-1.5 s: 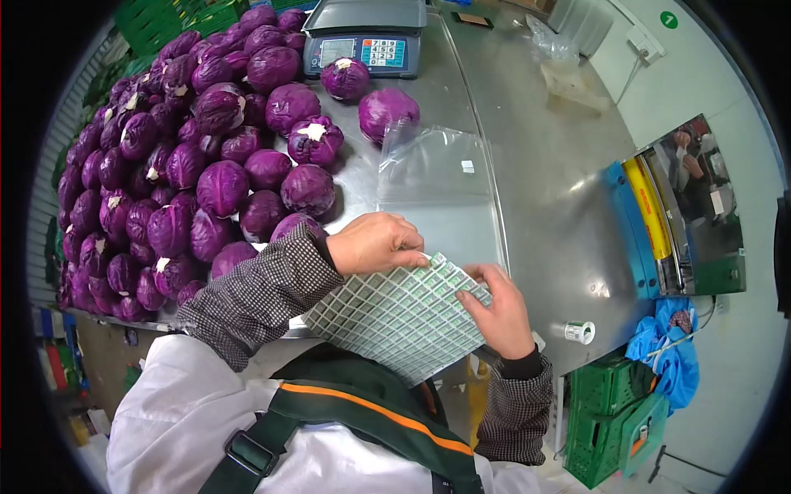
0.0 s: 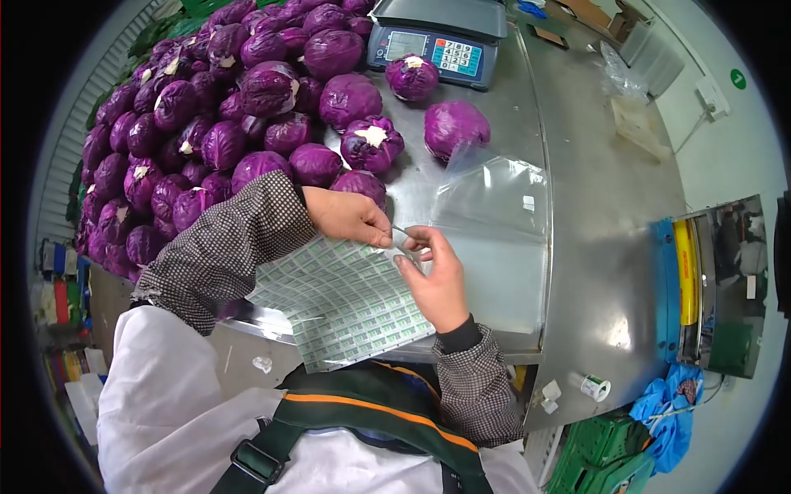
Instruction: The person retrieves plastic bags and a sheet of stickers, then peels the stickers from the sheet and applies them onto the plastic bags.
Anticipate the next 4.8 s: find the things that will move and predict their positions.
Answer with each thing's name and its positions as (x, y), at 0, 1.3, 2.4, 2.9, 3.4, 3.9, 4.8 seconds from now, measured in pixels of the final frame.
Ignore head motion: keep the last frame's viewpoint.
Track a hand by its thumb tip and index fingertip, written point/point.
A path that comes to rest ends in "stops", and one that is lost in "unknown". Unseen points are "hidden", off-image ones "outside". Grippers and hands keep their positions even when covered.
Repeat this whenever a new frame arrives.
sheet of green and white stickers: (344, 300) (353, 306) (364, 306) (364, 306) (353, 314) (357, 320) (369, 333)
clear plastic bag: hidden hidden (497, 222) (490, 281) stops
left hand: (388, 247)/(378, 250) (392, 254)/(385, 252) (487, 257)/(481, 250) (462, 303)/(467, 291) (426, 294)/(436, 267) (393, 271)/(400, 258) (409, 291)/(404, 285)
right hand: (402, 259)/(413, 237) (412, 265)/(418, 244) (580, 301)/(587, 294) (539, 283)/(553, 269) (416, 324)/(433, 323) (412, 308)/(414, 302) (425, 310)/(432, 296)

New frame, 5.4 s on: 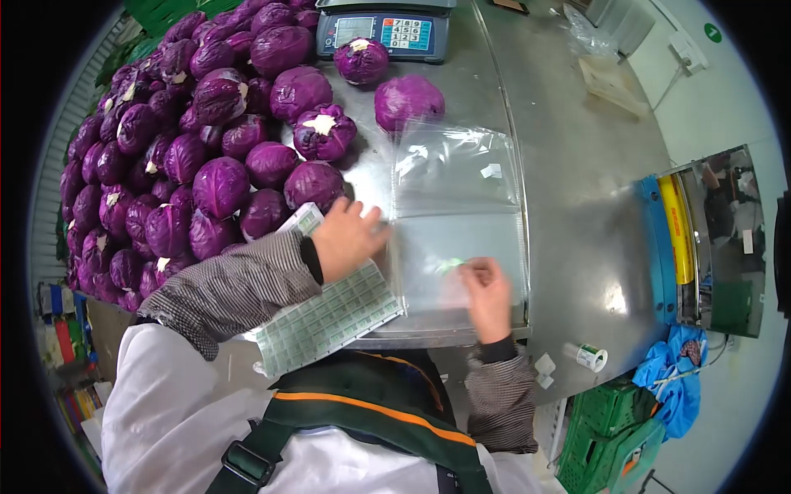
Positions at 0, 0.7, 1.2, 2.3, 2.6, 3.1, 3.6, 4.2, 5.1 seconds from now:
clear plastic bag: hidden (461, 173) (464, 244) (462, 257) stops
small green and white sticker: (452, 266) (504, 265) hidden (492, 260) stops
left hand: (364, 255)/(376, 241) (427, 158)/(425, 161) (434, 301)/(440, 290) (472, 261)/(489, 250) stops
right hand: (461, 268)/(464, 269) (507, 266)/(513, 256) (552, 257)/(552, 254) (502, 263)/(505, 258) (501, 271)/(501, 267) (500, 273)/(500, 270) (500, 270)/(503, 262) (497, 263)/(496, 252) (496, 265)/(496, 258)

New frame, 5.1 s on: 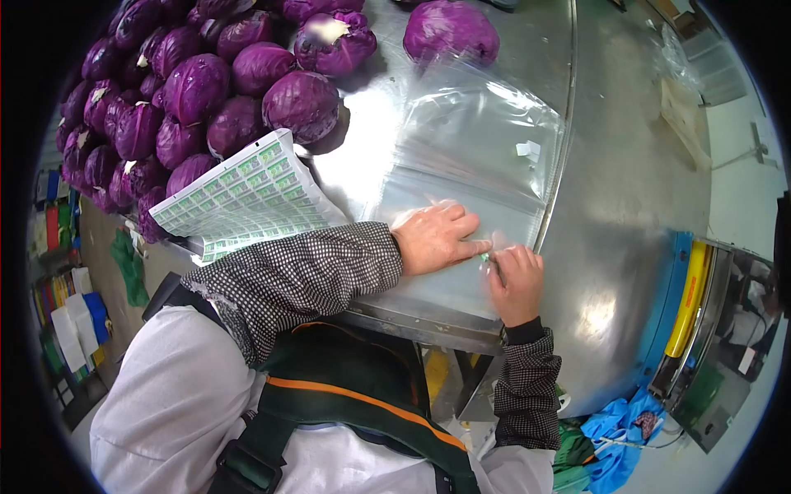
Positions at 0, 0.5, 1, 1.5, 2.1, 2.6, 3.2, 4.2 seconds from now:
sheet of green and white stickers: (253, 207) (253, 207) (253, 207) (253, 207) (253, 207) (253, 207) (253, 207) (243, 273)
clear plastic bag: hidden hidden hidden hidden hidden (475, 216) (458, 250) (419, 271)
left hand: (461, 250)/(489, 243) (461, 252)/(487, 245) (461, 252)/(489, 246) (461, 252)/(491, 247) (473, 261)/(499, 229) (440, 237)/(436, 228) (403, 272)/(406, 260) (314, 175)/(341, 166)
right hand: (493, 265)/(496, 258) (494, 268)/(497, 264) (492, 274)/(495, 267) (492, 283)/(495, 273) (541, 295)/(549, 288) (524, 329)/(530, 325) (525, 260)/(544, 252) (333, 265)/(343, 253)

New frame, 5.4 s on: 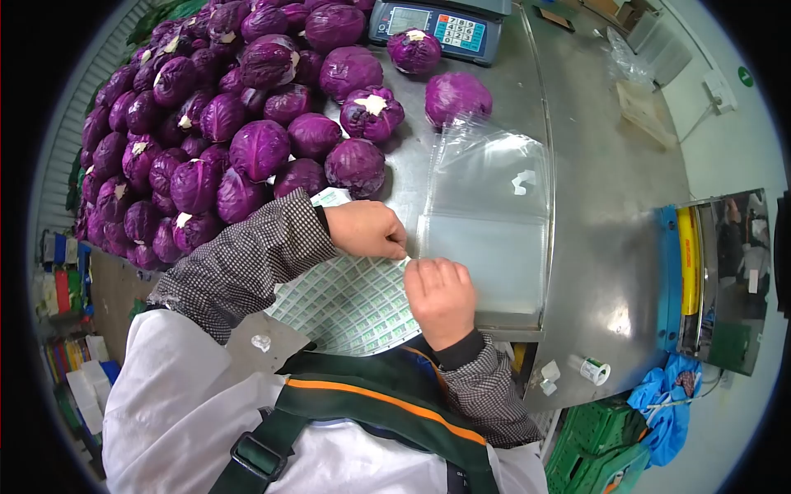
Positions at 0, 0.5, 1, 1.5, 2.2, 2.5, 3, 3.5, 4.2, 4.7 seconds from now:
sheet of green and white stickers: (349, 294) (350, 255) (350, 255) (350, 255) (338, 282) (367, 291) (381, 302) (385, 299) (375, 295) (373, 291)
clear plastic bag: hidden hidden (499, 176) (493, 215) (487, 262) stops
left hand: (398, 256)/(394, 252) (440, 286)/(455, 274) (466, 138)/(465, 141) (479, 234)/(471, 239) (394, 255)/(394, 251) (411, 276)/(424, 257) (420, 283)/(418, 273) (424, 279)/(426, 272) (426, 283)/(425, 276) (419, 267)/(418, 262)
right hand: (419, 277)/(417, 272) (515, 266)/(516, 268) (566, 272)/(573, 263) (553, 269)/(572, 262) (414, 292)/(422, 283) (447, 290)/(452, 277) (457, 306)/(467, 290) (462, 305)/(465, 296) (446, 298)/(448, 279) (441, 295)/(443, 286)

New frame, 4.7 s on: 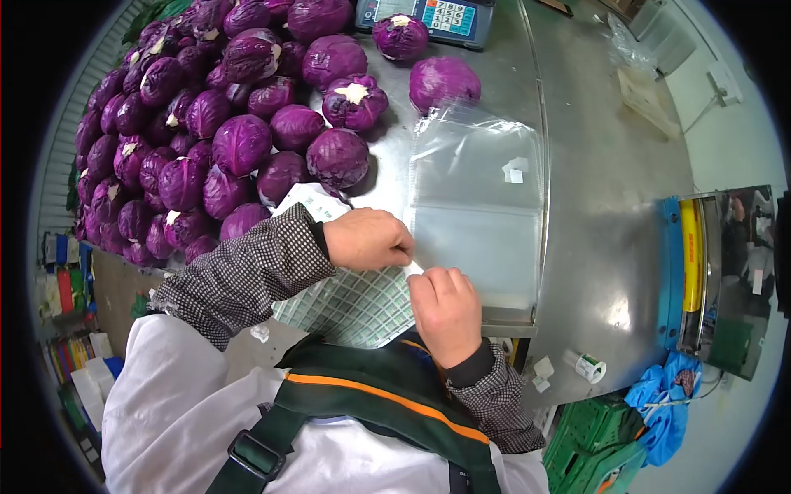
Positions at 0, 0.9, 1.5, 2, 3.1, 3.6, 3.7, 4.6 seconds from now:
sheet of green and white stickers: (346, 287) (372, 269) (363, 229) (319, 231) (332, 257) (333, 261) (334, 261) (335, 271)
clear plastic bag: hidden (481, 198) (484, 241) (479, 251) stops
left hand: (399, 260)/(399, 255) (473, 226)/(468, 226) (451, 301)/(454, 279) (446, 275)/(452, 259) (388, 205)/(393, 188) (396, 222)/(409, 212) (396, 224)/(408, 215) (403, 234)/(404, 227)
right hand: (420, 290)/(421, 281) (567, 268)/(572, 255) (518, 248)/(529, 231) (540, 278)/(545, 271) (424, 234)/(435, 218) (421, 232)/(426, 221) (422, 233)/(428, 221) (425, 242)/(429, 230)

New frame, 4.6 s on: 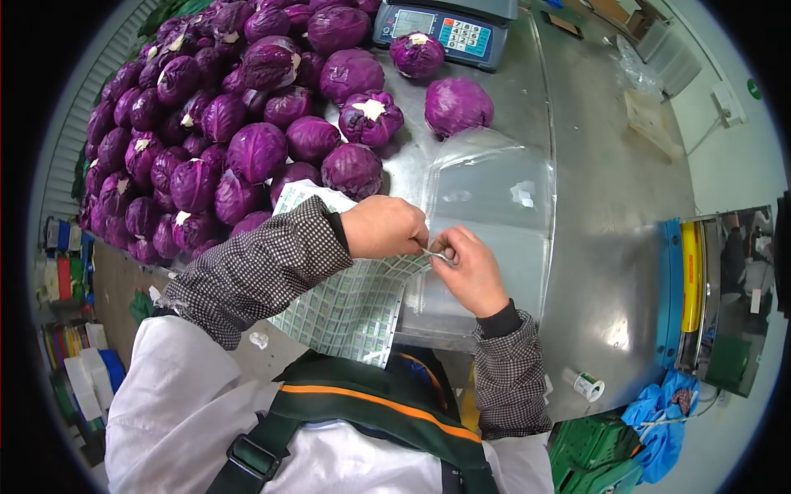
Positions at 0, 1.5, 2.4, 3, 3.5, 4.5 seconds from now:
sheet of green and white stickers: (346, 284) (344, 278) (354, 292) (355, 300) (357, 296) (306, 295)
left hand: (415, 251)/(416, 244) (431, 153)/(420, 145) (349, 254)/(359, 218) (360, 255)/(359, 239) (364, 261)/(365, 247) (330, 257)/(333, 251)
right hand: (436, 260)/(440, 248) (442, 261)/(464, 232) (434, 265)/(443, 253) (434, 275)/(436, 267) (436, 270)/(445, 274) (384, 288)/(392, 292)

